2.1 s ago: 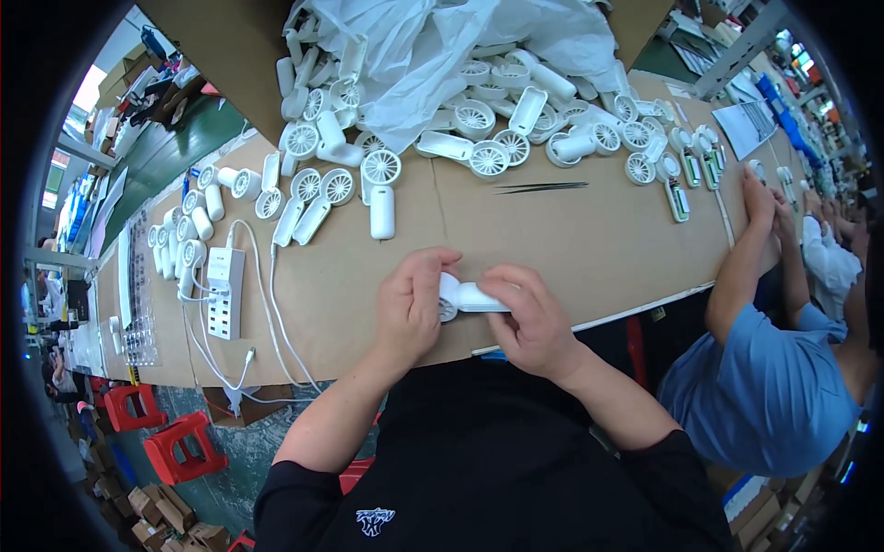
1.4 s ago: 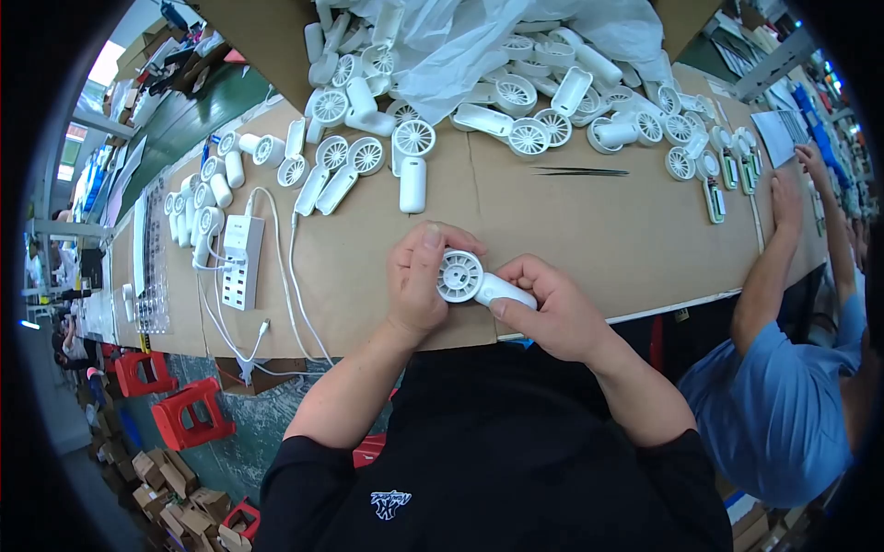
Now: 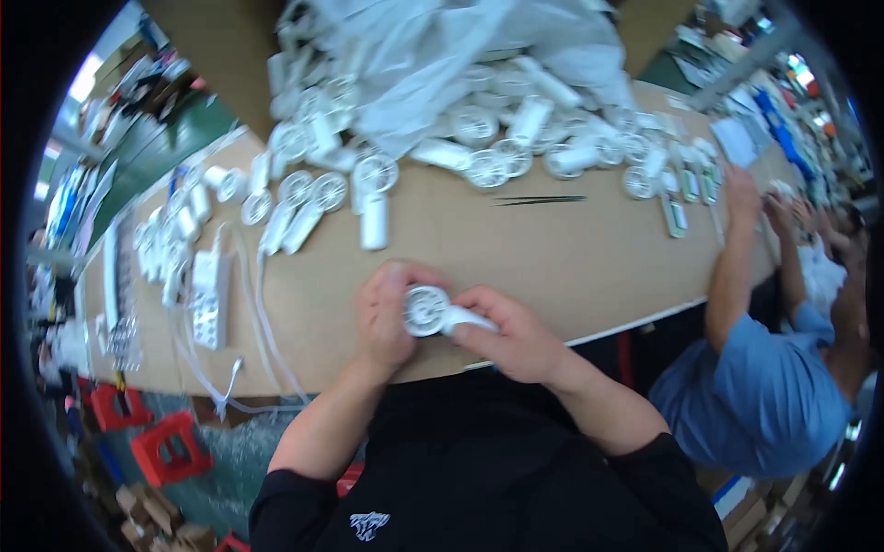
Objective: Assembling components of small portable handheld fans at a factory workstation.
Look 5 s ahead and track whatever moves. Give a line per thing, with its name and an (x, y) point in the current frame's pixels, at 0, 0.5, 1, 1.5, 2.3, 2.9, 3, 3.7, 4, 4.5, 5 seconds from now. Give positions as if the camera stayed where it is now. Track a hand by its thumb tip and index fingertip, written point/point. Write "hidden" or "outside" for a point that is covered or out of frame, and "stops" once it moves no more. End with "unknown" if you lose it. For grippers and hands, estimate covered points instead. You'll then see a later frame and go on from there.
white handheld fan: (445, 316) (443, 302) (415, 279) (346, 269) (145, 313) (154, 308) stops
white fan body with battery: (671, 206) (671, 206) (671, 206) (671, 206) (671, 206) (671, 206) (673, 207) (526, 279) (532, 279) (526, 283) (504, 291)
white fan cover with grille: (644, 174) (644, 174) (644, 174) (644, 174) (644, 174) (644, 174) (644, 174) (644, 174) (637, 189) (619, 219) (628, 217)
left hand: (401, 277)/(437, 289) (390, 274)/(415, 253) (414, 299)/(390, 246) (357, 298)/(313, 243) (158, 326)/(139, 322) (284, 297)/(273, 267) (402, 309)/(409, 287) (512, 295)/(520, 251) (514, 293)/(525, 257) (508, 298)/(518, 265) (480, 311)/(491, 271)
right hand: (458, 329)/(448, 310) (453, 319)/(442, 296) (445, 332)/(444, 273) (463, 333)/(450, 302) (443, 334)/(431, 318) (668, 228)/(688, 211) (670, 230)/(690, 213) (627, 215)/(640, 179) (647, 189)/(650, 158) (621, 250)/(623, 234) (633, 240)/(640, 222)

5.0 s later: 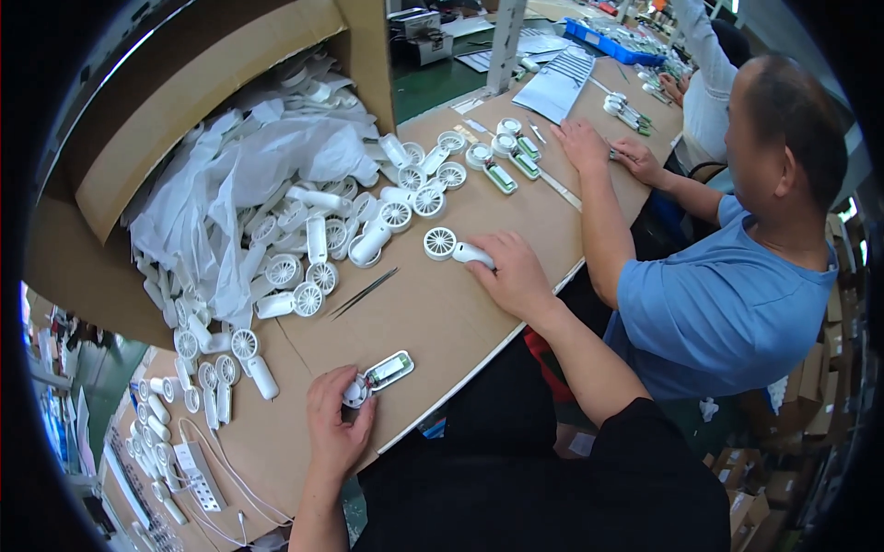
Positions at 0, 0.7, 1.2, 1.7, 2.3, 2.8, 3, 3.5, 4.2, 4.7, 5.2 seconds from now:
white fan body with battery: (377, 378) (379, 384) (383, 384) (384, 384) (368, 395) (381, 386) (381, 388) (391, 398) (390, 409) (376, 402) (374, 405)
white fan cover with grille: (457, 250) (367, 382) (367, 381) (365, 381) (349, 392) (362, 382) (365, 385) (365, 392) (379, 394) stops
left hand: (372, 400)/(357, 369) (380, 401)/(352, 363) (381, 402)/(361, 366) (382, 402)/(361, 365) (382, 408)/(363, 373) (382, 406)/(361, 370) (382, 403)/(359, 365) (392, 417)/(379, 387) (392, 427)/(380, 398) (371, 411)/(349, 383) (380, 415)/(356, 384)
right hand: (475, 265)/(473, 245) (407, 377)/(388, 362) (415, 377)/(392, 364) (418, 378)/(399, 366) (340, 396)/(353, 409) (338, 368)/(344, 389) (356, 348)/(360, 365) (413, 397)/(396, 377) (409, 404)/(397, 388) (403, 391)/(391, 370) (402, 398)/(389, 381)

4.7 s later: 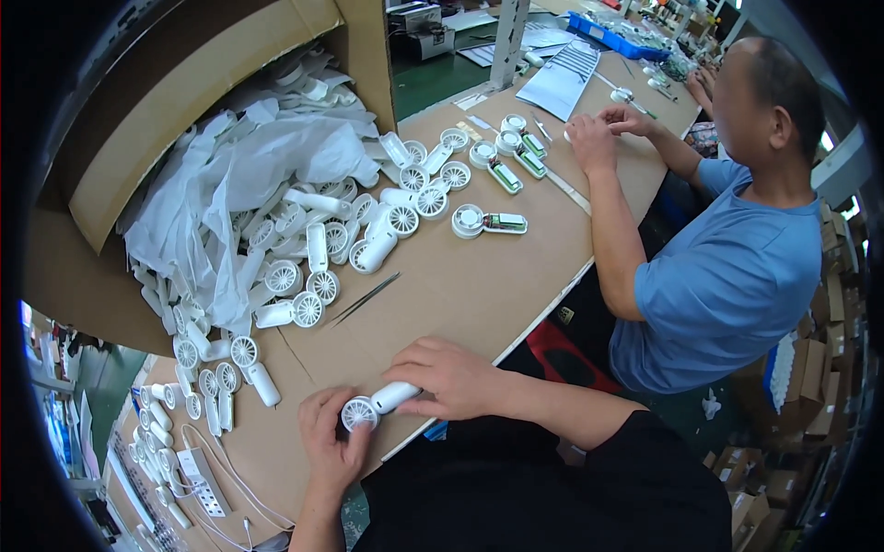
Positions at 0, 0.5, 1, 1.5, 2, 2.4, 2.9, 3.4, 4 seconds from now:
white fan cover with grille: (376, 406) (373, 411) (394, 349) (433, 299) stops
left hand: (372, 419)/(349, 393) (381, 423)/(356, 393) (370, 424)/(329, 386) (409, 373)/(410, 342) (498, 280)/(501, 244) (486, 241)/(494, 215) (483, 239)/(491, 223) (492, 238)/(496, 224) (489, 244)/(494, 234)
right hand: (404, 400)/(391, 379) (403, 408)/(389, 391) (417, 364)/(411, 341) (525, 219)/(522, 203) (516, 237)/(511, 226) (518, 239)/(513, 224) (534, 237)/(531, 224) (527, 242)/(524, 229) (522, 246)/(519, 236)

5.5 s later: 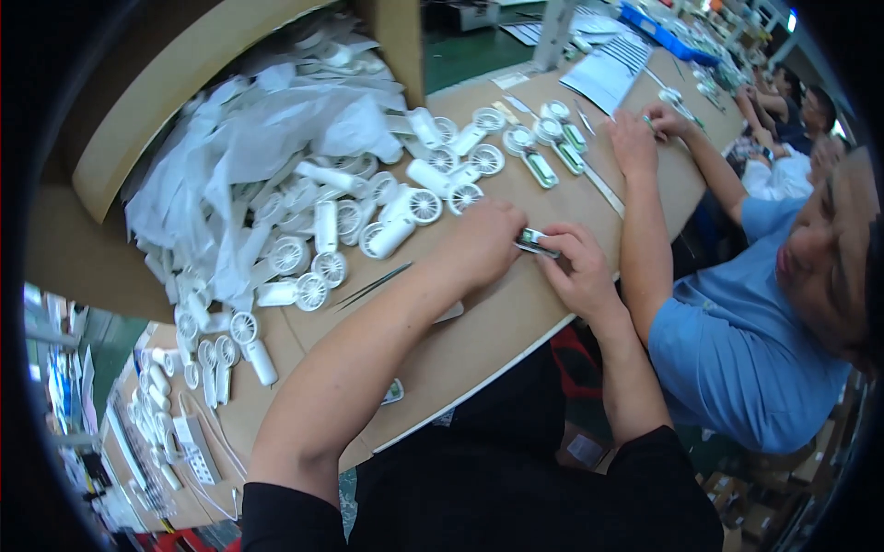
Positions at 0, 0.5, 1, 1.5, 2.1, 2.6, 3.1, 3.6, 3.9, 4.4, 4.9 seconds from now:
white fan body with battery: (391, 392) (391, 392) (368, 391) (382, 380) (360, 403) (361, 400) (369, 408) stops
white fan cover with grille: (449, 313) (449, 313) (449, 313) (449, 313) (440, 282) (452, 269) (362, 407) (367, 404) (368, 403) (366, 402) (359, 414)
white fan body with battery: (526, 240) (351, 322) (320, 339) stops
left hand: (513, 240)/(513, 234) (344, 339)/(347, 311) (358, 407)/(348, 388) (367, 402)/(361, 380) (355, 421)/(346, 402) (355, 424)/(336, 395) (358, 428)/(330, 395) (360, 427)/(337, 398) (361, 426)/(338, 398) (364, 428)/(338, 398) (376, 423)/(352, 400)
right hand: (545, 253)/(541, 239) (392, 326)/(370, 311) (368, 354)/(353, 341) (411, 387)/(394, 378) (475, 297)/(461, 273) (483, 294)/(473, 270) (405, 405)/(382, 394) (410, 399)/(384, 391) (409, 399)/(385, 390) (404, 401)/(384, 389) (342, 385)/(316, 367)

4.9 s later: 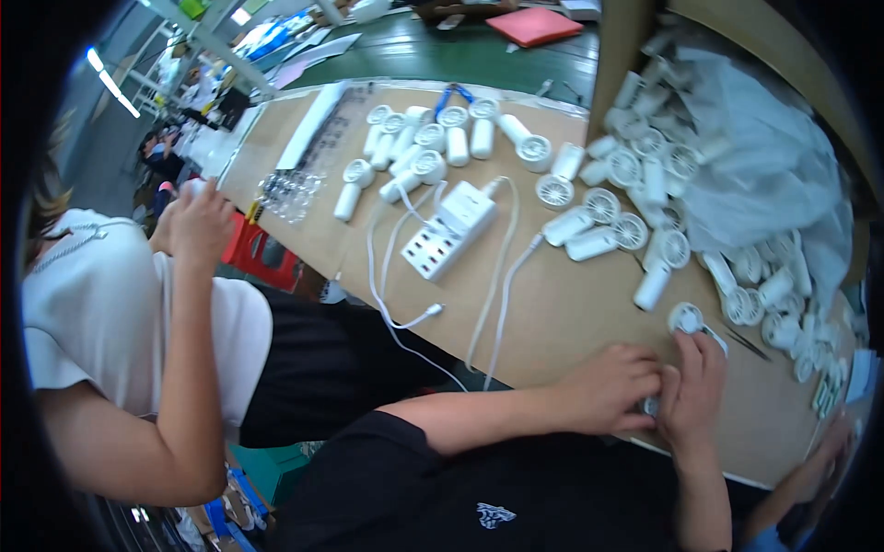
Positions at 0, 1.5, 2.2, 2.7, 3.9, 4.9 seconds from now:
white fan body with battery: (652, 406) (654, 399) (650, 416) (647, 393) (638, 382) (639, 386)
white fan cover with grille: (652, 403) (655, 428) (701, 427) (706, 420) (689, 399) (684, 406)
left hand: (647, 420)/(657, 388) (644, 408)/(659, 373) (632, 427)/(661, 401) (648, 378)/(660, 367) (621, 332)/(647, 335) (635, 347)/(657, 348)
right hand: (667, 372)/(675, 342) (671, 362)/(698, 323) (661, 433)/(677, 408) (659, 415)/(654, 402) (627, 406)/(635, 380) (634, 400)/(621, 389)

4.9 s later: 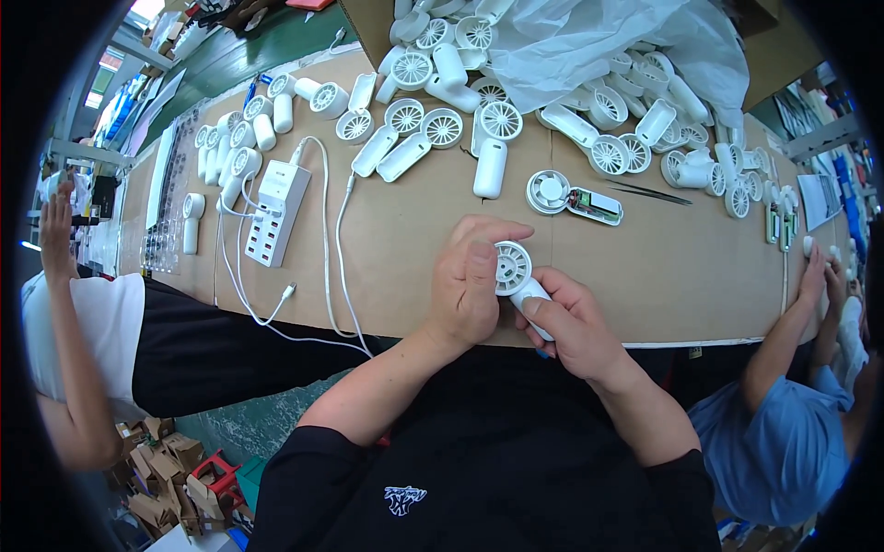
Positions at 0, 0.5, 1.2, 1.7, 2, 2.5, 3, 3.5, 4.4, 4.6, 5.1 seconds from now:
white fan body with battery: (522, 284) (518, 280) (545, 250) (538, 238) (540, 238) (541, 237) (545, 236) (549, 239) (195, 215) (199, 216) (212, 207)
white fan cover with grille: (524, 288) (520, 284) (547, 253) (540, 241) (543, 241) (544, 240) (547, 239) (551, 242) (196, 218) (201, 218) (213, 209)
left hand: (487, 242)/(526, 234) (485, 245)/(524, 232) (508, 244)/(509, 200) (515, 247)/(513, 202) (522, 250)/(520, 207) (525, 252)/(521, 207) (530, 255)/(526, 207) (535, 265)/(531, 217) (208, 221)/(191, 219) (209, 222)/(194, 222) (216, 216)/(202, 215)
right hand: (527, 302)/(508, 294) (526, 306)/(507, 292) (552, 276)/(531, 252) (544, 267)/(532, 241) (548, 261)/(535, 229) (548, 262)/(536, 230) (548, 262)/(537, 229) (545, 273)/(539, 231) (517, 296)/(505, 261) (517, 293)/(503, 266) (517, 289)/(504, 274)

